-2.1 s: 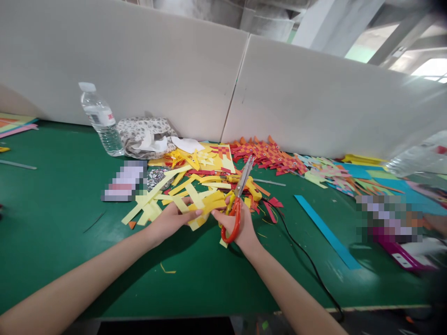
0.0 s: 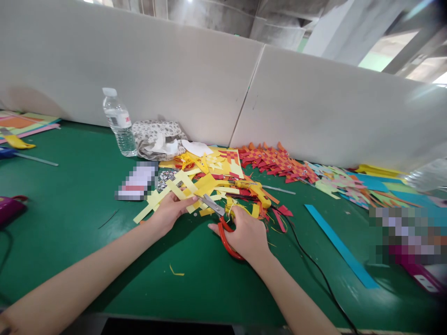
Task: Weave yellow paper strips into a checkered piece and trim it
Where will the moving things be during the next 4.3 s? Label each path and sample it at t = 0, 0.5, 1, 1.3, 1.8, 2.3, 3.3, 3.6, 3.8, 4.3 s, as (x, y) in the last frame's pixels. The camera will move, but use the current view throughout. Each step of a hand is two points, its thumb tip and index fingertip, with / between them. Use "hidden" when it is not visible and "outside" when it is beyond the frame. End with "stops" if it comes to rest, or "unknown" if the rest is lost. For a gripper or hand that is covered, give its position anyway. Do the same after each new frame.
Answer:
red and yellow handled scissors: (223, 215) (223, 215) (223, 217) (224, 218) (224, 216) (227, 213) (238, 203) (235, 205) (233, 208) (241, 201)
yellow checkered woven paper piece: (197, 190) (200, 194) (201, 194) (201, 195) (202, 196) (198, 193) (195, 190) (203, 199) (211, 206) (200, 187)
left hand: (199, 198)/(196, 194) (201, 202)/(196, 199) (203, 203)/(200, 195) (203, 203)/(198, 194) (202, 204)/(198, 192) (197, 197)/(195, 192) (200, 202)/(199, 198) (208, 214)/(204, 207) (215, 221)/(212, 214) (202, 199)/(198, 202)
right hand: (217, 223)/(233, 220) (215, 224)/(230, 218) (215, 226)/(233, 225) (215, 226)/(235, 226) (216, 226)/(236, 226) (221, 219)/(237, 220) (230, 209)/(244, 215) (223, 217)/(232, 216) (218, 223)/(229, 214) (228, 211)/(236, 209)

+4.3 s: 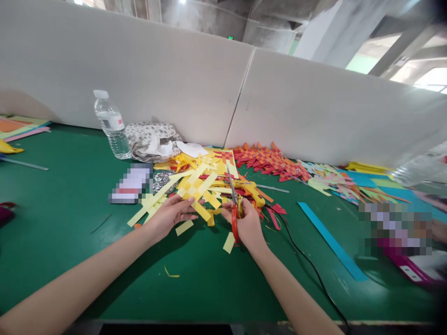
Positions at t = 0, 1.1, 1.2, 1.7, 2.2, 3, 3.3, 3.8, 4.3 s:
red and yellow handled scissors: (235, 200) (238, 201) (241, 202) (251, 201) (230, 212) (256, 204) (248, 205) (247, 206) (277, 201)
yellow checkered woven paper piece: (193, 188) (189, 184) (197, 190) (225, 190) (201, 209) (218, 192) (208, 199) (214, 202) (243, 182)
short yellow paper offcut: hidden hidden hidden hidden hidden hidden hidden (200, 245) (191, 211)
left hand: (195, 200)/(192, 202) (192, 195)/(183, 200) (198, 203)/(188, 206) (208, 226)/(204, 228) (209, 224)/(211, 219) (204, 212)/(199, 223) (209, 227)/(208, 200) (213, 241)/(211, 239) (194, 199)/(196, 197)
right hand: (222, 211)/(230, 208) (222, 210)/(232, 206) (223, 210)/(233, 207) (230, 206)/(242, 205) (211, 225)/(223, 217) (233, 206)/(245, 204) (225, 212)/(237, 209) (225, 210)/(238, 208) (252, 198)/(263, 203)

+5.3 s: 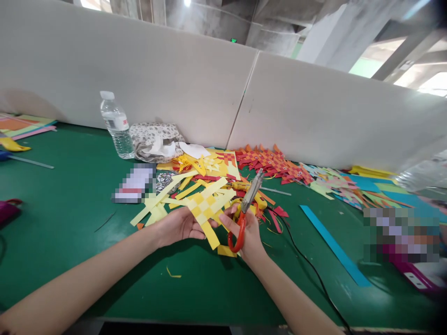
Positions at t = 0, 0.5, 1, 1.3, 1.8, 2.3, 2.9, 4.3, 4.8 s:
red and yellow handled scissors: (244, 210) (238, 213) (253, 205) (283, 201) (236, 212) (255, 202) (267, 201) (223, 214) (221, 216)
yellow checkered woven paper piece: (203, 207) (196, 219) (213, 198) (248, 181) (195, 222) (218, 194) (234, 187) (182, 172) (197, 186)
short yellow paper offcut: (226, 251) (223, 251) (222, 248) (214, 249) (200, 251) (207, 257) (186, 214) (189, 224) (189, 224)
left hand: (203, 209)/(214, 216) (206, 223)/(216, 220) (212, 230)/(210, 216) (210, 238)/(207, 232) (213, 236)/(216, 221) (217, 237)/(217, 240) (185, 194)/(188, 202) (189, 191)/(186, 195) (199, 204)/(196, 209)
right hand: (220, 219)/(232, 214) (215, 228)/(228, 218) (232, 211)/(242, 209) (258, 200)/(267, 203) (217, 227)/(227, 216) (233, 207)/(243, 205) (246, 200)/(256, 204) (217, 223)/(227, 216) (215, 226)/(224, 214)

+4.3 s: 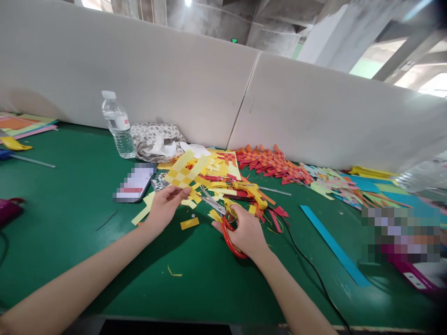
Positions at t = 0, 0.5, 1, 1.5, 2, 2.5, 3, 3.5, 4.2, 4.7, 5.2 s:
red and yellow handled scissors: (224, 214) (222, 216) (222, 217) (222, 219) (222, 218) (222, 218) (222, 218) (227, 212) (244, 209) (246, 205) (242, 207)
yellow checkered woven paper piece: (183, 172) (198, 186) (198, 187) (198, 186) (199, 186) (198, 186) (199, 185) (177, 174) (212, 202) (204, 194) (203, 195)
left hand: (190, 191)/(187, 194) (200, 204)/(197, 209) (202, 205)/(198, 211) (203, 205)/(200, 210) (203, 206)/(201, 210) (203, 205)/(201, 210) (202, 205)/(200, 210) (185, 188)/(185, 193) (215, 222)/(210, 229) (211, 214)/(205, 222) (204, 204)/(205, 215)
right hand: (218, 223)/(228, 216) (216, 226)/(225, 214) (215, 228)/(225, 218) (215, 229)/(225, 221) (214, 228)/(228, 225) (214, 228)/(228, 226) (215, 228)/(230, 226) (218, 221)/(237, 223) (218, 222)/(223, 209) (224, 214)/(234, 212) (220, 220)/(232, 215)

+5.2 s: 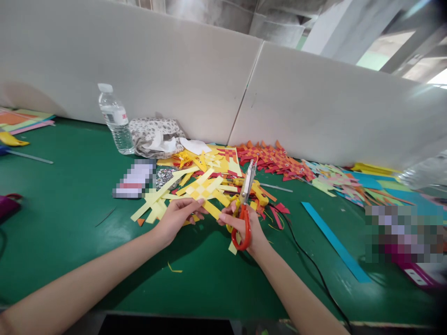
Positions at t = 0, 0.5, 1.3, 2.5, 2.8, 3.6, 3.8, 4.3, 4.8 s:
red and yellow handled scissors: (244, 204) (243, 205) (250, 202) (229, 211) (226, 213) (223, 215) stops
yellow checkered woven paper piece: (203, 191) (203, 190) (200, 191) (211, 240) (206, 220) (204, 222) stops
left hand: (204, 200)/(205, 212) (209, 210)/(203, 212) (204, 204)/(205, 199) (214, 218)/(206, 221) (204, 200)/(201, 205) (203, 202)/(203, 207) (203, 202)/(203, 207) (205, 204)/(202, 210) (206, 208)/(205, 212)
right hand: (221, 216)/(233, 212) (220, 217)/(232, 213) (224, 213)/(237, 210) (216, 222)/(226, 216) (219, 222)/(230, 215) (216, 227)/(232, 224) (216, 227)/(233, 225) (215, 228)/(234, 226) (213, 230)/(234, 228)

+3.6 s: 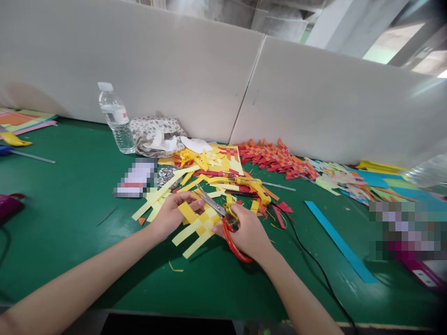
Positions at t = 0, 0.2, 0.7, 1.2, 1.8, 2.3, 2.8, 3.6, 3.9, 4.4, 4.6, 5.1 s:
red and yellow handled scissors: (224, 214) (224, 214) (224, 215) (224, 216) (224, 215) (222, 216) (231, 212) (233, 207) (230, 207) (238, 201) (236, 202) (224, 212)
yellow checkered woven paper piece: (205, 221) (205, 222) (205, 222) (206, 225) (206, 223) (206, 224) (208, 224) (211, 202) stops
left hand: (204, 201)/(203, 206) (204, 201)/(204, 206) (206, 204)/(203, 209) (207, 208)/(206, 211) (206, 206)/(203, 212) (208, 208)/(207, 211) (207, 204)/(205, 213) (201, 197)/(196, 195) stops
right hand: (217, 226)/(234, 223) (218, 226)/(235, 224) (216, 227)/(235, 226) (214, 229)/(236, 228) (216, 227)/(232, 222) (214, 228)/(234, 226) (217, 225)/(227, 221) (222, 216)/(238, 217) (221, 216)/(236, 217) (226, 208)/(240, 214) (225, 210)/(240, 215) (220, 220)/(231, 209)

